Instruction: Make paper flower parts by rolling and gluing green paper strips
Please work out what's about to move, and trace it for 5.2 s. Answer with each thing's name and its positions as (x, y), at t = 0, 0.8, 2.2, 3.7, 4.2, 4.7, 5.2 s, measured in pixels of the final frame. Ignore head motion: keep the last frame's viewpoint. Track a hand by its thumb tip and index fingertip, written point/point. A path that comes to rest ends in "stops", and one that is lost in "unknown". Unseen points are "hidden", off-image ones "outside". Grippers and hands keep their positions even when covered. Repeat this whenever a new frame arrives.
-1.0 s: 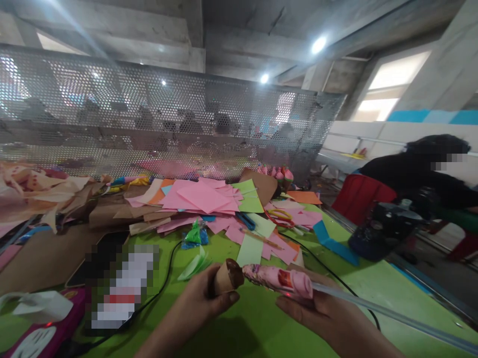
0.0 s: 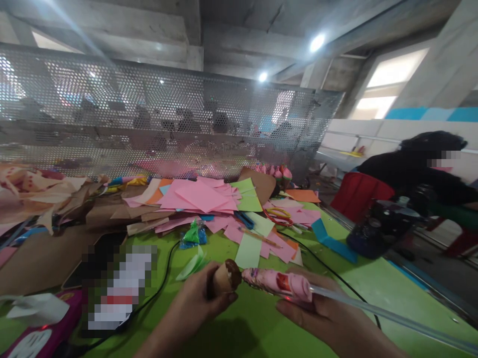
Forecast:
pink hot glue gun: (286, 284) (289, 284) (314, 279) (302, 274) stops
brown paper cone: (226, 277) (226, 277) (200, 255) (177, 246) (186, 253) (191, 253) (196, 260)
bunch of light green paper strips: (192, 266) (192, 266) hidden (198, 253) (214, 275) (222, 251) (213, 252)
left hand: (233, 294)/(230, 279) (233, 293)/(230, 276) (212, 265)/(206, 250) (190, 253)/(187, 252) (202, 261)/(198, 255) (206, 263)/(202, 253) (209, 277)/(210, 254)
right hand: (274, 298)/(264, 284) (276, 301)/(262, 280) (304, 272)/(310, 291) (208, 258)/(206, 261) (212, 261)/(205, 259) (226, 238)/(230, 238) (223, 239)/(230, 241)

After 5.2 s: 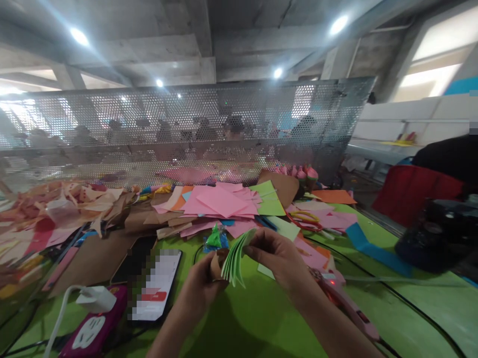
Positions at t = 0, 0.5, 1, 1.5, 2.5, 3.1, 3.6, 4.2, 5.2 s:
brown paper cone: (218, 266) (210, 260) (208, 260) (210, 264) (220, 267) (223, 271) (222, 269) (222, 266) (222, 265)
bunch of light green paper strips: (235, 259) (237, 279) (233, 253) (231, 258) (241, 256) (238, 259) (239, 257) stops
left hand: (232, 283)/(232, 260) (230, 272)/(230, 257) (229, 264)/(220, 266) (230, 268)/(221, 275) (228, 270)/(229, 265) (226, 273)/(230, 268) (224, 273)/(229, 267) (223, 271)/(227, 262) (222, 272)/(227, 261)
right hand: (243, 246)/(251, 248) (240, 263)/(246, 260) (241, 250)/(239, 246) (229, 265)/(231, 259) (241, 258)/(246, 257) (239, 263)/(243, 261) (239, 262)/(243, 261) (240, 259)/(245, 261) (240, 256)/(246, 259)

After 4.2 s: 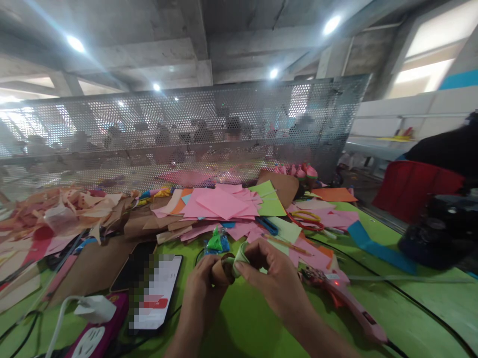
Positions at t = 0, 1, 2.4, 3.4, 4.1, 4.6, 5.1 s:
bunch of light green paper strips: (240, 259) (240, 257) (232, 262) (221, 272) (221, 273) (227, 279) (227, 278)
left hand: (224, 276)/(228, 265) (223, 276)/(228, 265) (234, 276)/(228, 258) (226, 284)/(228, 261) (227, 279)/(228, 266) (238, 288)/(234, 269) (234, 287)/(236, 272)
right hand: (241, 263)/(246, 264) (241, 259)/(246, 263) (235, 269)/(240, 273) (231, 284)/(221, 284) (242, 261)/(240, 264) (237, 270)/(236, 271) (240, 270)/(239, 274)

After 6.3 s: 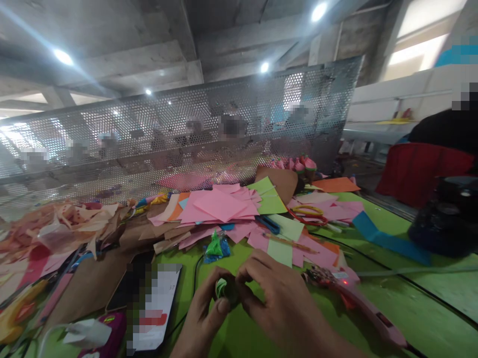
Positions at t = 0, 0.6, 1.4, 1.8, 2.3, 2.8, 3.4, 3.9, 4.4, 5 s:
brown paper cone: (229, 284) (222, 282) (221, 280) (222, 282) (222, 282) (222, 282) (221, 282) (218, 280) (210, 274) (214, 279)
bunch of light green paper strips: (222, 288) (229, 289) (227, 286) (227, 288) (229, 289) (226, 290) (224, 291) (221, 289) (211, 283) (220, 288)
left hand: (228, 295)/(234, 286) (233, 294)/(235, 278) (229, 284)/(235, 278) (227, 283)/(236, 282) (227, 281)/(236, 286) (220, 287)/(233, 284) (219, 287)/(230, 283) (214, 286)/(228, 280) (203, 280)/(216, 274) (217, 287)/(221, 274)
right hand: (243, 282)/(241, 287) (235, 285)/(229, 288) (239, 287)/(229, 289) (237, 287)/(228, 290) (235, 291)/(224, 290) (245, 288)/(235, 276) (241, 283)/(232, 287) (239, 279)/(234, 276) (241, 280)/(241, 290) (238, 296)/(235, 300)

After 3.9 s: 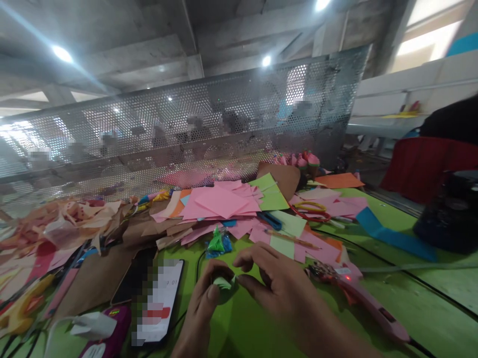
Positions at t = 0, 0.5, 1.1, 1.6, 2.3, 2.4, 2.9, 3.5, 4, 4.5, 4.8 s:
brown paper cone: (220, 275) (212, 270) (216, 275) (218, 274) (219, 274) (219, 274) (222, 280) stops
bunch of light green paper strips: (223, 284) (213, 279) (222, 283) (224, 283) (225, 284) (225, 285) (232, 290) (233, 291) stops
left hand: (216, 281)/(230, 275) (205, 275)/(218, 269) (219, 283)/(223, 270) (221, 283)/(224, 268) (222, 286)/(226, 269) (223, 286)/(227, 269) (229, 291)/(235, 279) (237, 291)/(240, 275) stops
right hand: (241, 274)/(236, 272) (243, 275)/(243, 286) (240, 291)/(237, 295) (240, 288)/(234, 284) (243, 284)/(234, 285) (243, 283)/(235, 285) (246, 267)/(242, 281) (243, 267)/(240, 282) (242, 263)/(239, 278) (234, 272)/(236, 269) (231, 272)/(234, 269)

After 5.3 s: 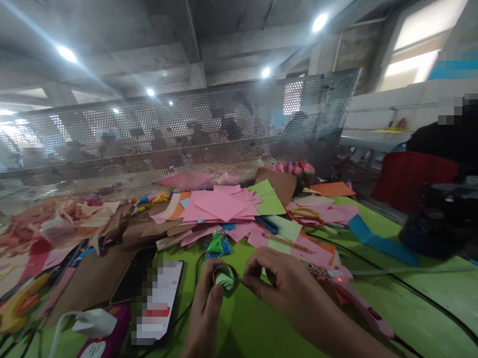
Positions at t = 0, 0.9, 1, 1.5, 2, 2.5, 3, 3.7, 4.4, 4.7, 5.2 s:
brown paper cone: (223, 271) (224, 277) (225, 277) (226, 278) (227, 278) (229, 279) stops
bunch of light green paper strips: (225, 281) (227, 276) (228, 276) (229, 276) (230, 276) (232, 277) (233, 279) (234, 281) (232, 285) stops
left hand: (219, 279)/(226, 270) (219, 271)/(232, 276) (220, 270)/(234, 276) (221, 270)/(233, 277) (218, 273)/(228, 268) (222, 275)/(230, 270) (229, 274)/(236, 281) (230, 280)/(237, 279) (227, 284)/(234, 274) (228, 285)/(234, 274) (230, 288)/(236, 274)
right hand: (246, 276)/(248, 280) (236, 285)/(238, 298) (236, 286)/(239, 299) (237, 286)/(242, 300) (242, 288)/(239, 297) (249, 286)/(241, 292) (253, 283)/(244, 289) (256, 285)/(245, 289) (259, 287)/(254, 291) (256, 287)/(249, 280) (258, 293)/(251, 290)

